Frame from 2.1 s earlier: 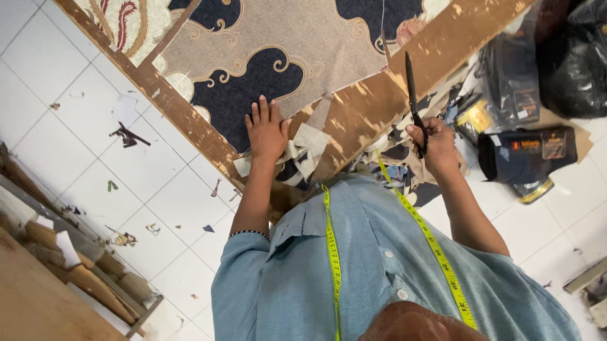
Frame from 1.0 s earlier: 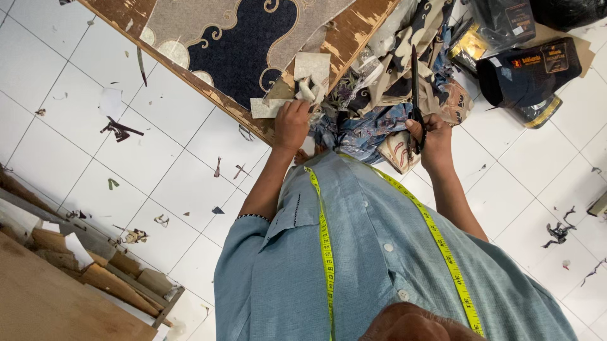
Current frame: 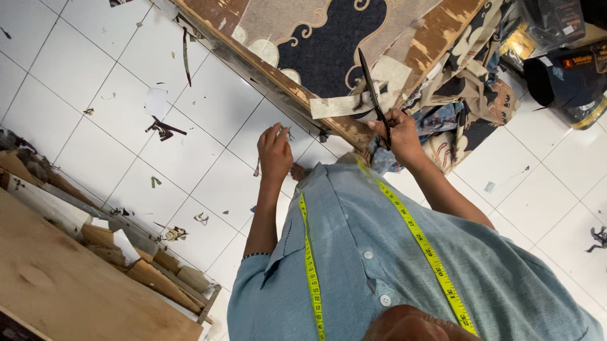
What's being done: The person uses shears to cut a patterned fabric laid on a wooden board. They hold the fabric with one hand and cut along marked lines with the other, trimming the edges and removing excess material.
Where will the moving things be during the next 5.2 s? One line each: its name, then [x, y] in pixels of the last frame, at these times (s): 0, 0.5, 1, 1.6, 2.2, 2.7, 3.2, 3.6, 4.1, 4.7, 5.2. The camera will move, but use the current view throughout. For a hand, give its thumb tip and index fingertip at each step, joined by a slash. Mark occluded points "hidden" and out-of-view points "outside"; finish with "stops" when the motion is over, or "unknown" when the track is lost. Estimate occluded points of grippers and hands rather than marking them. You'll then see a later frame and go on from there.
black tailor's shears: [377, 104] [346, 103] [331, 91] [256, 156] [244, 153] [244, 152] [246, 153] [247, 152] [247, 150] [247, 151] [252, 156]
left hand: [287, 136]/[288, 124] [248, 95]/[250, 87] [261, 83]/[267, 77] [253, 94]/[253, 89] [246, 97]/[247, 94] stops
right hand: [372, 122]/[382, 125] [340, 119]/[348, 124] [319, 108]/[330, 113] [238, 173]/[246, 182] [224, 163]/[231, 174] [223, 161]/[230, 174] [227, 164]/[232, 176] [227, 163]/[233, 175] [225, 160]/[233, 174] [225, 160]/[232, 174] [233, 165]/[237, 176]

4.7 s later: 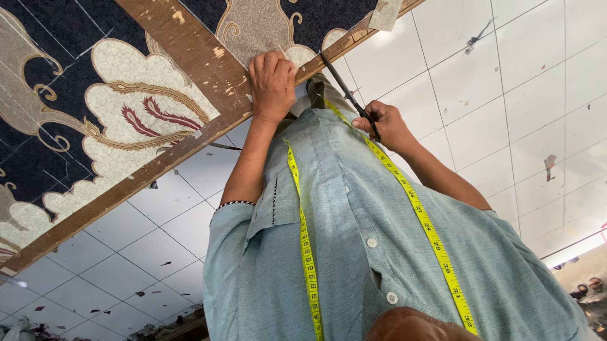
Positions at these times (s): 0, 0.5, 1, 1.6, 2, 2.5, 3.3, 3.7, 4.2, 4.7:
black tailor's shears: [350, 97] [357, 94] [356, 93] [366, 90] [366, 89] [349, 96] [328, 79] [330, 74] [330, 85] [328, 95]
left hand: [298, 69]/[292, 69] [297, 70]/[290, 71] [295, 71]/[289, 70] [294, 72]/[288, 71] [293, 71]/[287, 70] [291, 75]/[287, 72] [291, 58]/[290, 50] [289, 52]/[289, 42] [292, 65]/[292, 53] [289, 72]/[292, 59]
right hand: [353, 123]/[365, 123] [362, 116]/[368, 118] [360, 117]/[369, 120] [368, 111]/[377, 114] [367, 112]/[377, 114] [356, 117]/[361, 120] [336, 105]/[345, 103] [339, 100]/[348, 102] [341, 110]/[349, 111] [335, 116]/[343, 116]

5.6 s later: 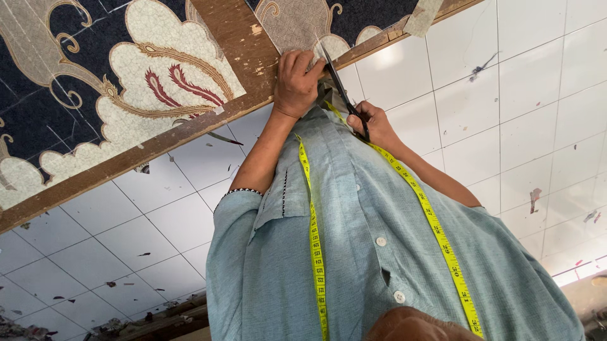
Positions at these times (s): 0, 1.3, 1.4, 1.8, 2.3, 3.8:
black tailor's shears: [343, 96] [343, 89] [343, 90] [343, 89] [345, 92] [259, 70]
left hand: [315, 71]/[323, 58] [318, 69]/[324, 59] [318, 70]/[324, 60] [320, 70]/[326, 59] [303, 43]/[303, 36] [210, 94]/[205, 86]
right hand: [348, 117]/[355, 121] [345, 111]/[354, 117] [345, 112]/[354, 118] [344, 111]/[353, 116] [351, 119]/[358, 123] [276, 96]/[286, 93]

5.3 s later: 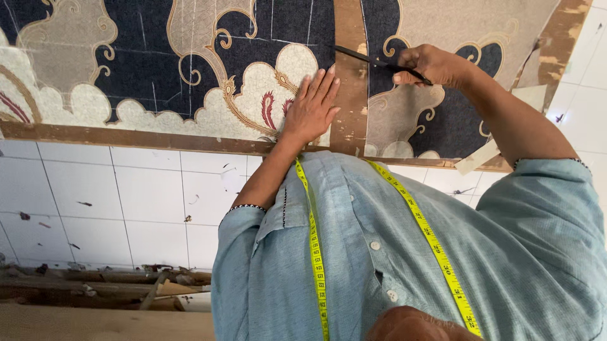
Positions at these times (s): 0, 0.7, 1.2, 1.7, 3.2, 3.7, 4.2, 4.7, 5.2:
black tailor's shears: [379, 63] [371, 57] [369, 52] [362, 48] [339, 41] [323, 36] [316, 35] [343, 98] [305, 118]
large chalk-marked patterned fabric: [171, 64] [171, 64] [171, 64] [171, 64] [171, 64] [171, 64] [171, 64] [124, 52] [82, 17]
left hand: [339, 109]/[338, 78] [342, 113]/[341, 82] [343, 112]/[343, 80] [347, 110]/[346, 79] [351, 109]/[349, 76] [351, 107]/[349, 74] [343, 104]/[345, 75] [188, 98]/[188, 72] [257, 68]/[261, 53]
right hand: [393, 83]/[404, 81] [391, 76]/[397, 63] [387, 69]/[397, 62] [381, 64]/[388, 59] [353, 59]/[365, 51] [338, 53]/[351, 44] [324, 49]/[340, 43] [346, 113]/[354, 117] [304, 133]/[306, 140]

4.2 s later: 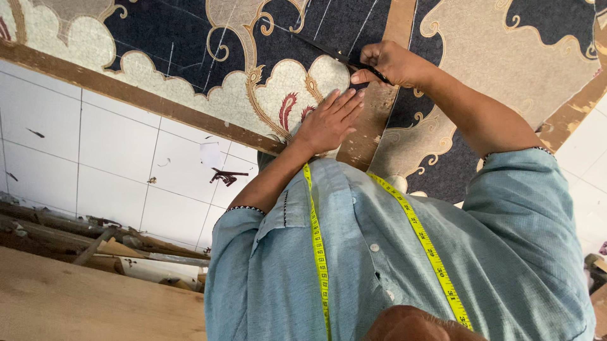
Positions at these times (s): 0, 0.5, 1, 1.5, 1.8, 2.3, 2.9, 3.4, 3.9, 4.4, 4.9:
black tailor's shears: [347, 63] [353, 124] [313, 132] [284, 125] [286, 129] [297, 141] [303, 137] [312, 141] [315, 133] [316, 126] [314, 122]
large chalk-marked patterned fabric: [199, 52] [150, 18] outside outside outside outside outside outside outside stops
left hand: [351, 129]/[361, 104] [207, 84]/[215, 59] [281, 73]/[290, 61] [266, 71]/[271, 57] [266, 71]/[271, 59] [272, 71]/[276, 61] [276, 72]/[281, 63] [287, 86]/[293, 74] [287, 86]/[295, 74] [288, 87]/[295, 77] [297, 84]/[304, 75]
right hand: [352, 79]/[366, 76] [351, 139]/[357, 143] [308, 146]/[308, 152] [275, 142]/[277, 147] [273, 146]/[276, 151] [287, 157]/[285, 162] [295, 150]/[294, 158] [306, 156]/[304, 164] [309, 147]/[307, 156] [309, 141]/[307, 146] [307, 133]/[306, 139]

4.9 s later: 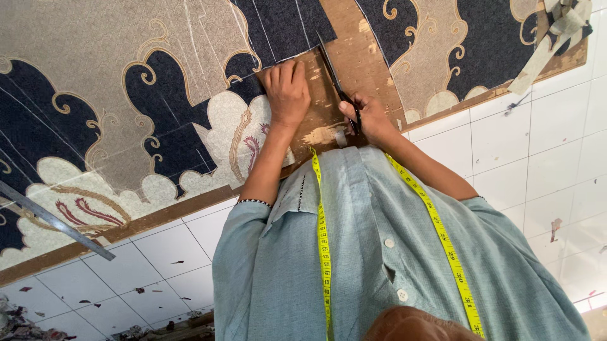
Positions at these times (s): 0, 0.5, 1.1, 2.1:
left hand: [302, 75]/[301, 62] [310, 53]/[309, 42] stops

